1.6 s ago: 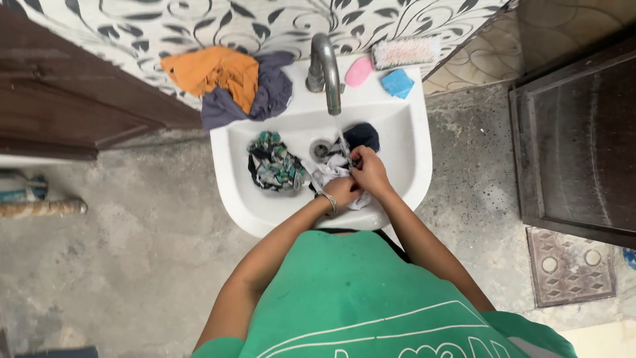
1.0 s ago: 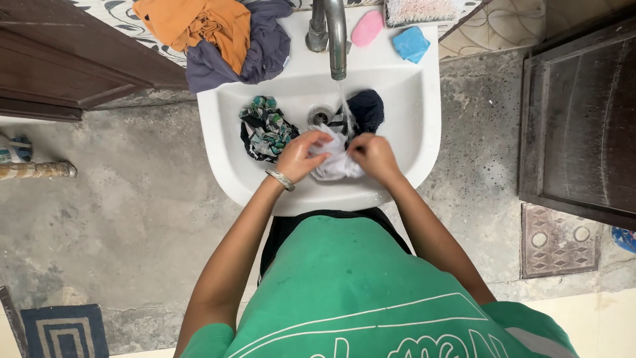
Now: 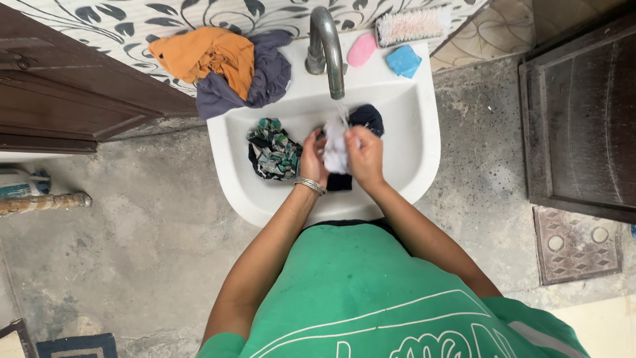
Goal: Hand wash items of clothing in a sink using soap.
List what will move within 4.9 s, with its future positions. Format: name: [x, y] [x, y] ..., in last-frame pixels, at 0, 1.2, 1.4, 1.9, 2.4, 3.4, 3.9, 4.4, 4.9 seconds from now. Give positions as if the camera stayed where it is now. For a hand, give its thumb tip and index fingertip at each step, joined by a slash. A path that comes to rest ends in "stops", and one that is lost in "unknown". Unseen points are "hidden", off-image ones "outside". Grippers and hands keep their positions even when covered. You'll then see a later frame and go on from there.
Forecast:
small white garment: [336, 146] [337, 161] [351, 150] [375, 161] [376, 159] [340, 166] [356, 141] [307, 147] [339, 159]
black garment: [360, 129] [360, 129] [347, 138] [351, 138] [353, 140] [353, 140] [353, 140] [353, 140] [355, 152]
left hand: [316, 135]/[326, 130] [317, 135]/[336, 136] [346, 157]/[336, 141] [344, 136]/[347, 135] [324, 170]/[333, 177] [335, 129]/[345, 132] [363, 113]/[360, 120] [301, 119]/[303, 129] [336, 130]/[340, 137]
right hand: [347, 132]/[348, 138] [337, 135]/[336, 141] [353, 126]/[359, 139] [366, 170]/[368, 122] [364, 152]/[367, 138] [331, 148]/[342, 151] [379, 117]/[374, 130] [321, 124]/[312, 127] [358, 164]/[363, 133]

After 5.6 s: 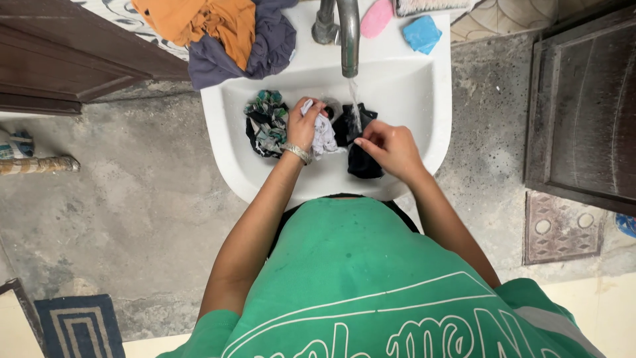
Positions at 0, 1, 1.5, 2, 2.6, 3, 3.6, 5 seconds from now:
small white garment: [322, 132] [361, 120] [355, 132] [364, 132] [343, 129] [345, 130] [351, 109] [334, 110]
black garment: [359, 139] [376, 156] stops
blue soap bar: [420, 33] [420, 33] [420, 33] [420, 33] [420, 33] [421, 32] [371, 102] [357, 98]
left hand: [319, 103]/[321, 105] [347, 106]/[349, 78] [307, 45]/[340, 19] [339, 83]/[346, 44] [329, 107]/[344, 107] [334, 111]/[353, 107] [338, 93]/[358, 85] [342, 102]/[351, 105]
right hand: [360, 136]/[369, 134] [353, 139]/[366, 110] [352, 145]/[361, 121] [363, 126]/[371, 118] [401, 59]/[431, 27] [414, 49]/[439, 11] [357, 107]/[362, 97] [353, 102]/[348, 90]

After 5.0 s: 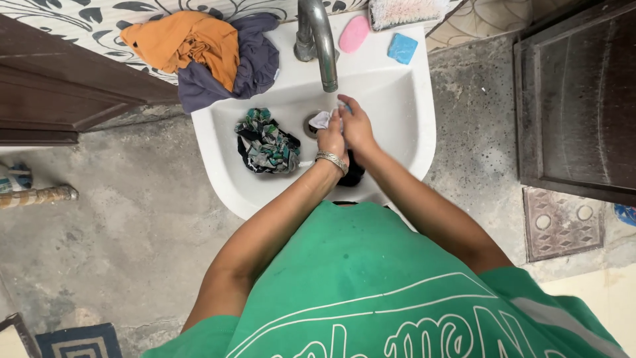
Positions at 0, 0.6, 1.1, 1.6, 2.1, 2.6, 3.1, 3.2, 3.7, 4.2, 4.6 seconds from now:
small white garment: [324, 120] [325, 121] [336, 128] [342, 126] [361, 108] [332, 134] [333, 126] [335, 131] [335, 111] [335, 109] [342, 112]
blue soap bar: [344, 107] [345, 104] [346, 101] [371, 129] [386, 108] [339, 124] hidden hidden hidden [371, 130] [382, 113]
left hand: [331, 112]/[340, 115] [328, 116]/[334, 114] [328, 122]/[338, 116] [336, 125]/[338, 120] [318, 116]/[326, 111] [321, 105]/[338, 101] [327, 116]/[343, 105] [328, 112]/[345, 100] [319, 109]/[341, 100] [323, 111]/[329, 102] [369, 110]/[363, 121]
right hand: [341, 111]/[335, 100] [336, 113]/[331, 91] [337, 101]/[329, 96] [360, 112]/[359, 104] [365, 112]/[364, 97] [335, 121]/[334, 103] [329, 128]/[320, 107] [327, 117]/[319, 97] [331, 117]/[326, 95] [381, 113]/[360, 98] [371, 101]/[351, 99]

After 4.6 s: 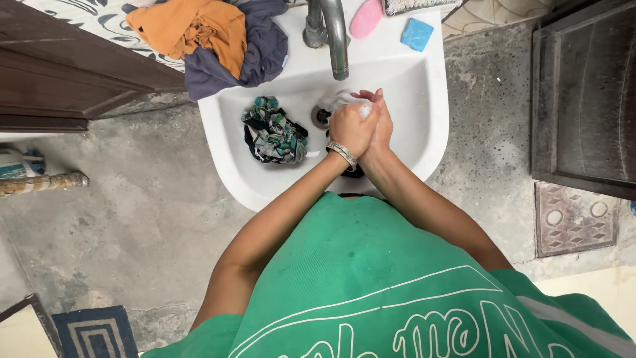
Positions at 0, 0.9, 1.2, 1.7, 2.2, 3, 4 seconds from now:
small white garment: [348, 103] [381, 110] [356, 102] [347, 116] [349, 123] [346, 124] [355, 110]
blue soap bar: [390, 104] [415, 71] [418, 33] [410, 45] stops
left hand: [376, 102]/[370, 113] [387, 98]/[394, 101] [356, 103]/[355, 93] [337, 84]/[344, 88] [332, 91]/[340, 107] [333, 92]/[340, 105] [372, 126]/[375, 128]
right hand: [378, 92]/[358, 89] [425, 59]/[420, 59] [421, 32]/[440, 20] [372, 81]/[362, 94] [339, 99]/[341, 109] [359, 86]/[363, 99] [378, 90]/[353, 93]

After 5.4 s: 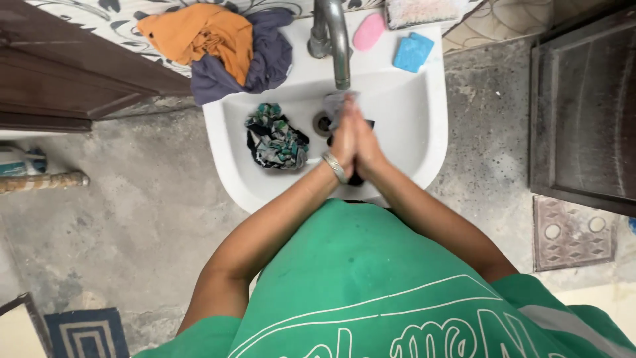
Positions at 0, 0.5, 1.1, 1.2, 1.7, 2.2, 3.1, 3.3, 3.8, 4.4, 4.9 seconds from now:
small white garment: [343, 105] [366, 117] [359, 135] [352, 122] [348, 138] [365, 106] [361, 131] [353, 130] [367, 114] [375, 131] [368, 131]
left hand: [350, 108]/[359, 98] [360, 103]/[362, 94] [345, 96]/[356, 100] [345, 96]/[352, 107] [338, 98]/[344, 112] [349, 95]/[344, 108] [359, 91]/[370, 101] [356, 89]/[360, 104] [350, 96]/[353, 105] [368, 106]/[362, 115] [359, 137]/[353, 118]
right hand: [358, 106]/[349, 96] [372, 98]/[370, 87] [350, 93]/[354, 102] [343, 108]/[346, 112] [344, 96]/[345, 98] [374, 75]/[388, 68] [362, 98]/[366, 106] [356, 107]/[359, 109] [352, 107]/[358, 114] [420, 79]/[407, 109] [425, 86]/[397, 118]

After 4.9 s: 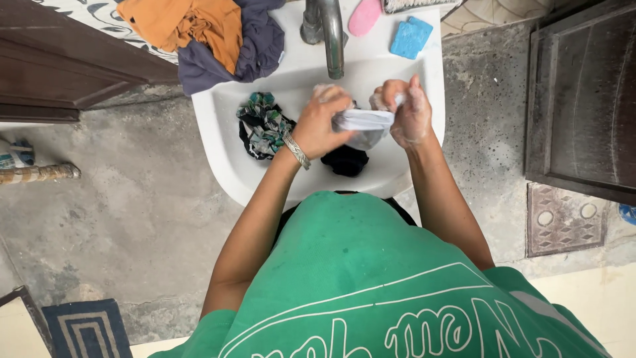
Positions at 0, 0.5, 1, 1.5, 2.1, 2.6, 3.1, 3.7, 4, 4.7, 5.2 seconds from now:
small white garment: [364, 123] [379, 143] [389, 141] [383, 145] [381, 150] [390, 114] [341, 118] [349, 134] [343, 122] [341, 123] [353, 127]
left hand: [354, 130]/[348, 110] [411, 114]/[409, 72] [411, 124]/[418, 91] [407, 109]/[412, 99] [378, 95]/[398, 89] [373, 115]/[366, 115] [339, 90]/[348, 92] [342, 96]/[351, 98] [338, 91]/[347, 103] [337, 89]/[343, 100] [348, 93]/[362, 90]
right hand: [421, 77]/[393, 110] [422, 74]/[404, 102] [454, 92]/[408, 127] [452, 82]/[407, 109] [443, 76]/[410, 109] [462, 60]/[442, 84] [348, 91]/[351, 103] [345, 100]/[347, 110] [350, 92]/[357, 83] [341, 97]/[347, 100] [354, 83]/[358, 83]

